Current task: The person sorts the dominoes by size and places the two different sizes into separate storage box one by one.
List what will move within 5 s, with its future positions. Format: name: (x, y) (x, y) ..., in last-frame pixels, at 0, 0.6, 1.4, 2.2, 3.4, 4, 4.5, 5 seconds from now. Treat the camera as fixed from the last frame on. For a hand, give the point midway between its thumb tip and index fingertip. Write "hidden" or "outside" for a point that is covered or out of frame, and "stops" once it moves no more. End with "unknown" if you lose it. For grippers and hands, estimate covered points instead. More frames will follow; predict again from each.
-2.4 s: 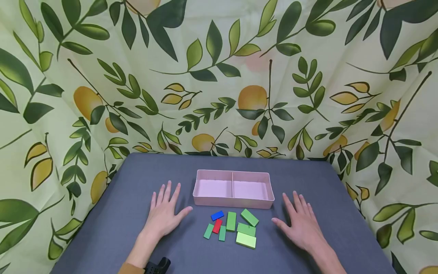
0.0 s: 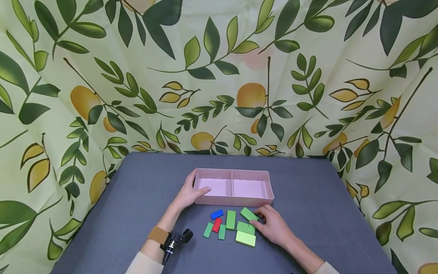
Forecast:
large green domino: (249, 215) (250, 215) (251, 206) (247, 180) (240, 179) stops
right hand: (255, 221) (256, 221) (257, 211) (254, 184) (246, 181) (245, 182) (246, 183) (247, 179)

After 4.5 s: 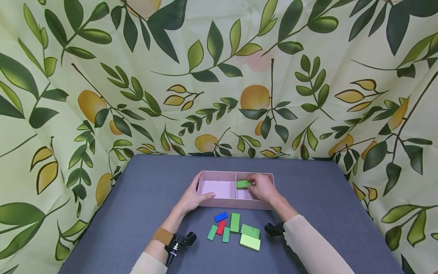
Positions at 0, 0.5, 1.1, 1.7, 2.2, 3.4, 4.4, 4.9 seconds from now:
large green domino: (250, 231) (250, 231) (250, 231) (250, 231) (250, 231) (251, 226) (251, 226) (249, 218)
right hand: (250, 185) (251, 181) (252, 188) (254, 210) (258, 225) (258, 231) (258, 229) (256, 222)

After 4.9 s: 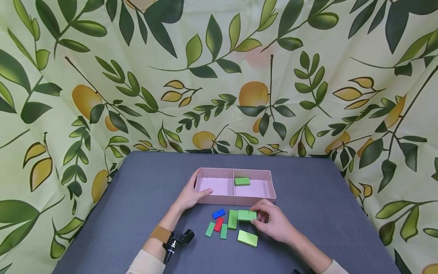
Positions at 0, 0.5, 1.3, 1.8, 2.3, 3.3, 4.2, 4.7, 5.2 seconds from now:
large green domino: (247, 215) (247, 205) (248, 185) (247, 181) (244, 181) (242, 184) (242, 186) stops
right hand: (254, 219) (254, 210) (255, 188) (253, 184) stops

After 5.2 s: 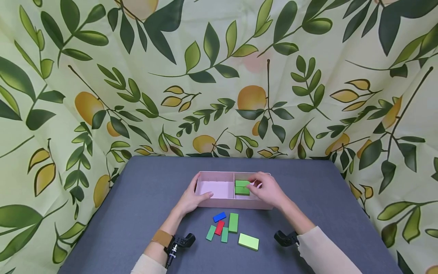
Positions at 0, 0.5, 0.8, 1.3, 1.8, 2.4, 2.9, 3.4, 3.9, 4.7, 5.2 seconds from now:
large light green domino: (248, 241) (248, 241) (248, 241) (248, 241) (248, 241) (248, 241) (249, 238) (249, 227) (251, 211) (250, 186) (249, 185)
right hand: (249, 187) (247, 201) (248, 213) (251, 230) (254, 242) (252, 248) (253, 244) (254, 233) (256, 216) (255, 191) (253, 188)

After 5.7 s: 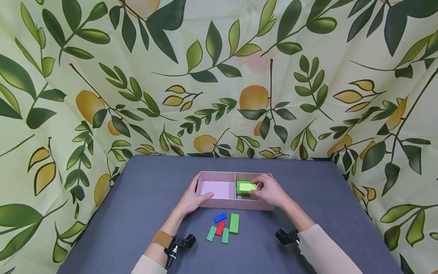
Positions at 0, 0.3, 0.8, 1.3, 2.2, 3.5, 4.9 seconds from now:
large light green domino: (248, 187) (246, 189) (244, 193) (244, 195) stops
right hand: (253, 190) (251, 191) (248, 195) (249, 198) (248, 198) (245, 203) (237, 224)

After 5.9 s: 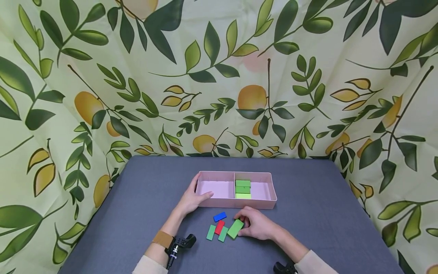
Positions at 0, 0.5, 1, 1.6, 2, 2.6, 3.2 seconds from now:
large green domino: (235, 228) (234, 227) (233, 226) (234, 224) (236, 220) (241, 210) (254, 190)
right hand: (238, 230) (235, 229) (233, 230) (237, 227) (238, 223) (242, 213) (257, 192)

